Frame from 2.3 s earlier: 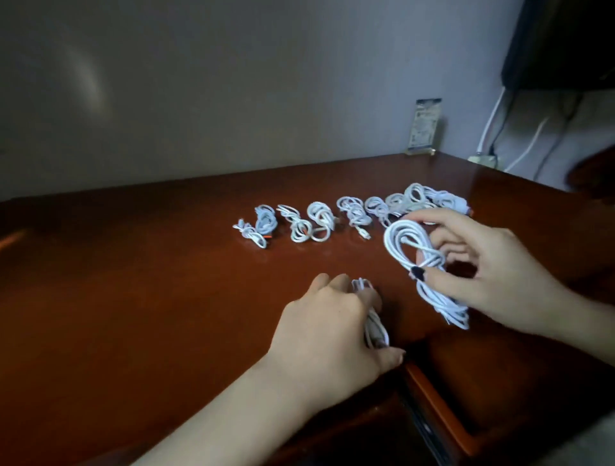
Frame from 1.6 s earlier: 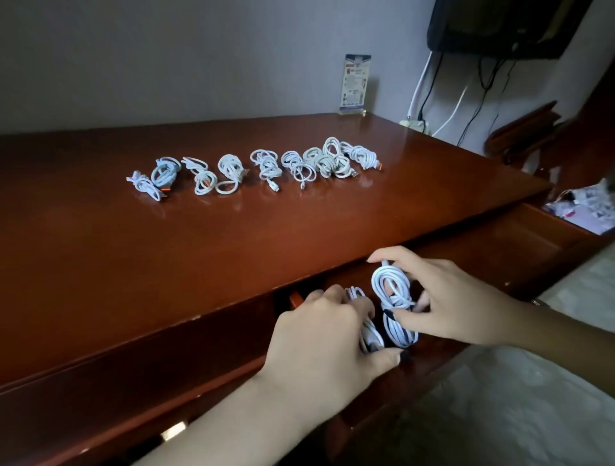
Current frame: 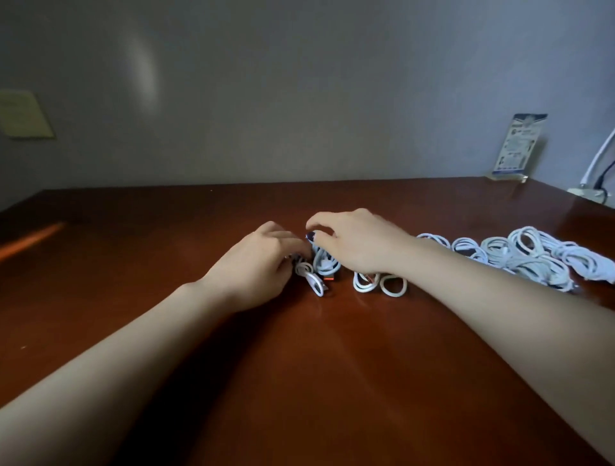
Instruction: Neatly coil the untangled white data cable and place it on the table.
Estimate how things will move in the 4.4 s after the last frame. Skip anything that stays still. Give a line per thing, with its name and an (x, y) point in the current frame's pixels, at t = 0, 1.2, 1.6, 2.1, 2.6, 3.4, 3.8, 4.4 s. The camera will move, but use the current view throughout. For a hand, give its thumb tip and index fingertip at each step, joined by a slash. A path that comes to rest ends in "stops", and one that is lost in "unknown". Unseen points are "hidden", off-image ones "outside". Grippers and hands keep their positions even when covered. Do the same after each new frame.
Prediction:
small white coiled cable: (309, 276) outside outside hidden hidden hidden hidden hidden
light blue coiled cable: (325, 259) outside outside outside outside stops
thin white bundled cable: (366, 281) (366, 281) (366, 281) (366, 281) (366, 281) (364, 285) (416, 333) outside
white looped USB cable: (393, 284) (393, 284) (393, 284) (393, 284) (393, 284) (394, 265) (458, 281) outside
left hand: (281, 258)/(313, 252) outside outside unknown
right hand: (312, 225)/(299, 224) outside outside outside outside (391, 252)/(412, 275) (465, 294)/(442, 302) outside

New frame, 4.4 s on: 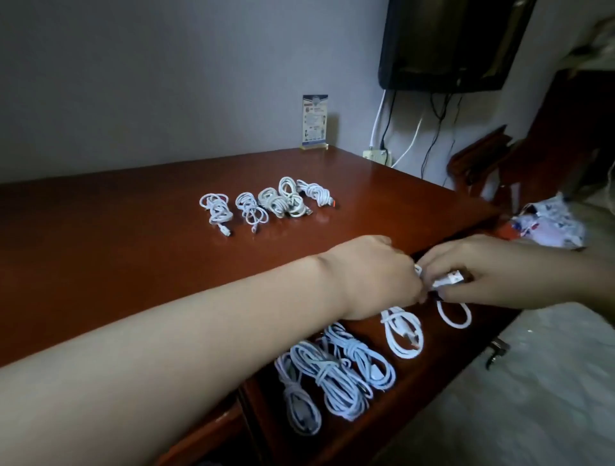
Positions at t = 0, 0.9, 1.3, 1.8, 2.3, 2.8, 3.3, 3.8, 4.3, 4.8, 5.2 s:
thin white bundled cable: (401, 327) (378, 347) stops
white looped USB cable: (447, 288) (401, 331) stops
white knotted cable: (217, 211) (217, 211) (217, 211) (221, 225) (316, 259) (433, 304) (448, 320) (421, 323) (413, 325) stops
thin white looped cable: (251, 210) (251, 210) (251, 210) (243, 214) (334, 220) (461, 268) (451, 265) (451, 296) (449, 310) stops
white cable with orange plug: (316, 193) (316, 193) (316, 193) (316, 193) (316, 193) (316, 193) (316, 193) (316, 193) (316, 193) (316, 193) (352, 204)
left hand: (412, 285)/(404, 290) (306, 247)/(312, 249) (178, 213)/(214, 185) (215, 214)/(240, 207) (296, 243)/(308, 239) (426, 280)/(449, 278) (429, 300)/(456, 293) (414, 298)/(438, 295) (297, 211)/(316, 197) (256, 211)/(284, 188) (273, 203)/(278, 198)
right hand: (433, 295)/(421, 309) (344, 230)/(349, 241) (249, 203)/(246, 187) (236, 215)/(229, 199) (323, 225)/(308, 216) (450, 267)/(441, 258) (453, 268)/(446, 264) (455, 298)/(442, 293) (359, 220)/(362, 222) (291, 193)/(300, 186) (293, 206)/(301, 194)

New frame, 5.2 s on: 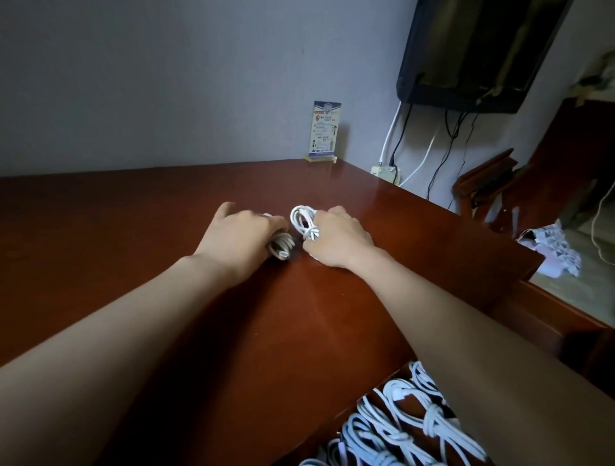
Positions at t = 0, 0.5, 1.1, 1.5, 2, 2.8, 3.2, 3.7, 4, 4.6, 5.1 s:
greyish coiled cable: (280, 243) (434, 315) (469, 349) (492, 349) (518, 350) (510, 353) (544, 390) (591, 414) hidden hidden hidden
off-white coiled cable: (307, 225) (432, 267) (557, 310) (513, 316) (528, 346) (527, 345) (527, 345) (527, 345) hidden hidden hidden
white cable with orange plug: (380, 245) (457, 279) (594, 319) (536, 324) (526, 318) (528, 312) (534, 328) (585, 360) (585, 360) hidden hidden
wooden desk drawer: (452, 404) (452, 404) (452, 404) (452, 404) (452, 404) (452, 404) (452, 404) (452, 404) (437, 423) (424, 387) (408, 374)
left hand: (278, 236)/(286, 229) (435, 308)/(450, 287) (539, 351)/(542, 351) (500, 334)/(507, 328) (523, 352)/(508, 330) (512, 372)/(534, 346) (544, 377)/(563, 376) outside/(576, 419) outside (394, 461)/(354, 328) (345, 430)/(306, 362)
right hand: (302, 238)/(312, 221) (439, 294)/(440, 278) (565, 338)/(575, 324) (517, 342)/(527, 329) (516, 335)/(507, 311) (545, 338)/(507, 313) (543, 337)/(540, 347) (551, 352)/(530, 314) outside/(456, 386) (443, 425)/(420, 319) (418, 378)/(402, 307)

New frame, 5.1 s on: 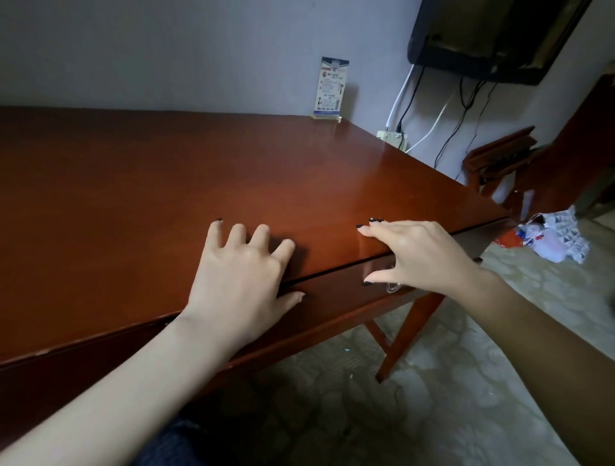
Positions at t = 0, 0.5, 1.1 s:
wooden desk drawer: (360, 286) (374, 281) (381, 281)
left hand: (295, 301)/(273, 256) (369, 273)/(376, 216) (368, 269)/(379, 216)
right hand: (365, 285)/(361, 232) (408, 269)/(389, 209) (404, 273)/(394, 217)

